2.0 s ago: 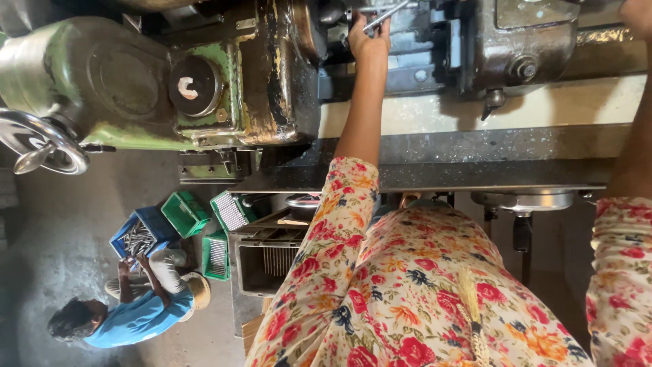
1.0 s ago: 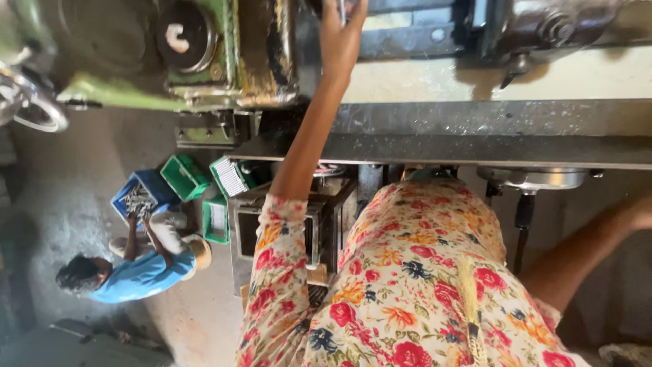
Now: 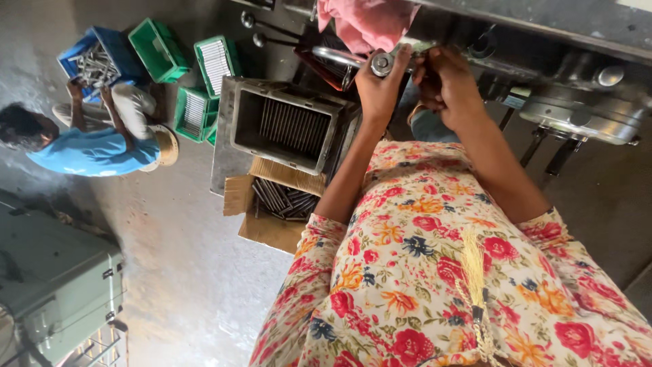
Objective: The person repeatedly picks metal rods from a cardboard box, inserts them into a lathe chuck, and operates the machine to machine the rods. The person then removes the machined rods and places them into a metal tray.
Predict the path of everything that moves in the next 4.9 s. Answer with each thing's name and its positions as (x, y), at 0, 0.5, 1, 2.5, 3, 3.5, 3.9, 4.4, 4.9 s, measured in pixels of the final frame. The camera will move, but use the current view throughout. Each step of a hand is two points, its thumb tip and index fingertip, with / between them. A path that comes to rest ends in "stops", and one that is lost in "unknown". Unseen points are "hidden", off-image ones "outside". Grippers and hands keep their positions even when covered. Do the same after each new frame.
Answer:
steel rod: (381, 65) (362, 93) (349, 105) hidden hidden hidden hidden hidden hidden
steel rod: hidden hidden hidden hidden hidden hidden hidden (374, 122) (373, 148)
round steel ring gauge: (381, 64) (364, 92) (351, 103) hidden hidden hidden hidden (399, 69) (399, 69)
small metal driving clamp: hidden hidden hidden (532, 181) (510, 149) (483, 140) (418, 108) (385, 111) (388, 138)
left hand: (405, 48)/(402, 55) (382, 77)/(369, 88) (369, 92)/(354, 102) unknown
right hand: (435, 50)/(425, 63) (408, 74)/(399, 87) (390, 82)/(386, 96) (537, 183)/(547, 184) (520, 154)/(524, 150) (493, 143)/(495, 139) (404, 107)/(411, 104) (395, 112)/(398, 109) (393, 122)/(393, 138)

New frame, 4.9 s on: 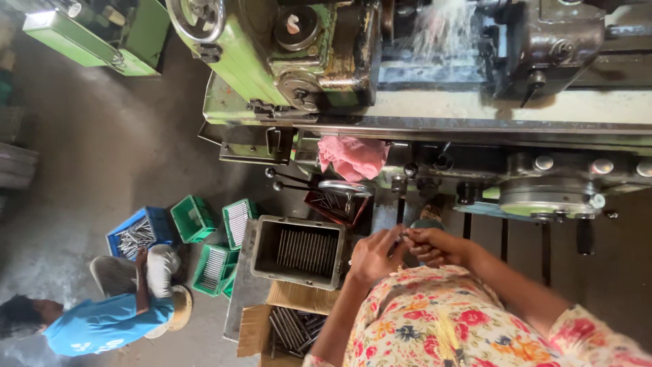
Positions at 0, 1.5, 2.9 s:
steel rod: (393, 247) (374, 240) (416, 123)
small metal driving clamp: (404, 238) (386, 212) (425, 114)
left hand: (402, 242)/(400, 226) (380, 213)/(380, 214) (430, 118)/(429, 128)
right hand: (405, 226)/(409, 239) (402, 221)/(398, 210) (449, 110)/(451, 111)

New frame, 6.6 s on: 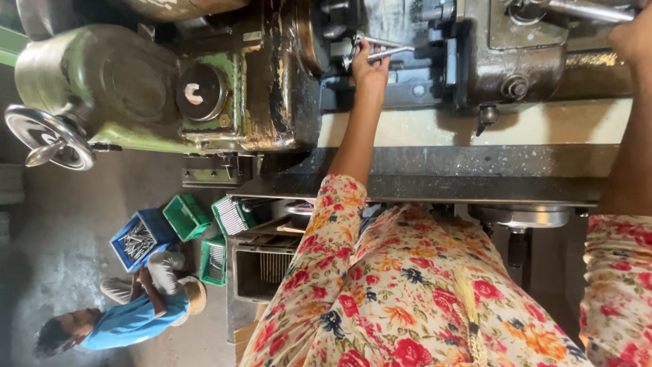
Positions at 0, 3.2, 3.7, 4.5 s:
steel rod: (391, 52) (352, 127) (338, 222) (335, 252)
round steel ring gauge: hidden hidden (337, 222) (334, 252)
left hand: (361, 22)/(359, 21) (346, 92)/(341, 85) (350, 218)/(345, 217) (343, 243)/(335, 247)
right hand: (611, 18)/(618, 18) (504, 176)/(519, 180) (389, 200)/(390, 210) (359, 234)/(359, 243)

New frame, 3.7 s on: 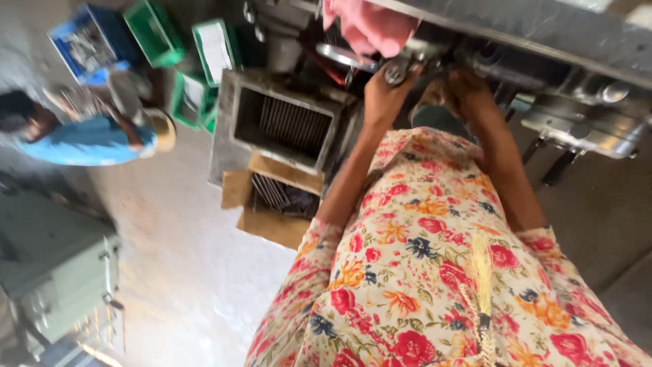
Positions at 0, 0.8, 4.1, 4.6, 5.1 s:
steel rod: (395, 73) (386, 107) hidden hidden hidden
round steel ring gauge: (395, 72) (385, 107) hidden (421, 83) hidden
small metal driving clamp: hidden hidden (574, 133) (461, 85) (433, 105)
left hand: (416, 71)/(405, 70) (404, 98)/(387, 101) unknown
right hand: (462, 67)/(457, 80) (419, 95)/(415, 106) (580, 139)/(584, 136) (451, 91)/(456, 90) (447, 111)/(452, 111)

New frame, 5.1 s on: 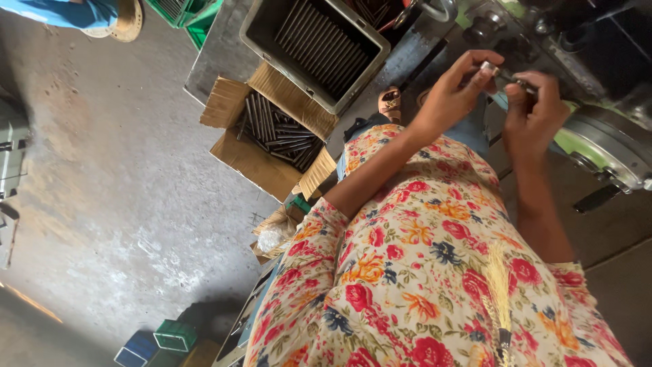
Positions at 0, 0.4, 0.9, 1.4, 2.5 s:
steel rod: (479, 69) (409, 102) (416, 107) (429, 85) (482, 52)
small metal driving clamp: (502, 75) (474, 77) (444, 79) (445, 72) (517, 36)
left hand: (491, 76)/(498, 61) (481, 131)/(501, 107) (442, 71)/(440, 73) (449, 72)/(442, 74) (500, 36)/(496, 47)
right hand: (513, 87)/(513, 90) (482, 122)/(492, 137) (461, 93)/(465, 84) (459, 89)/(459, 73) (523, 57)/(546, 40)

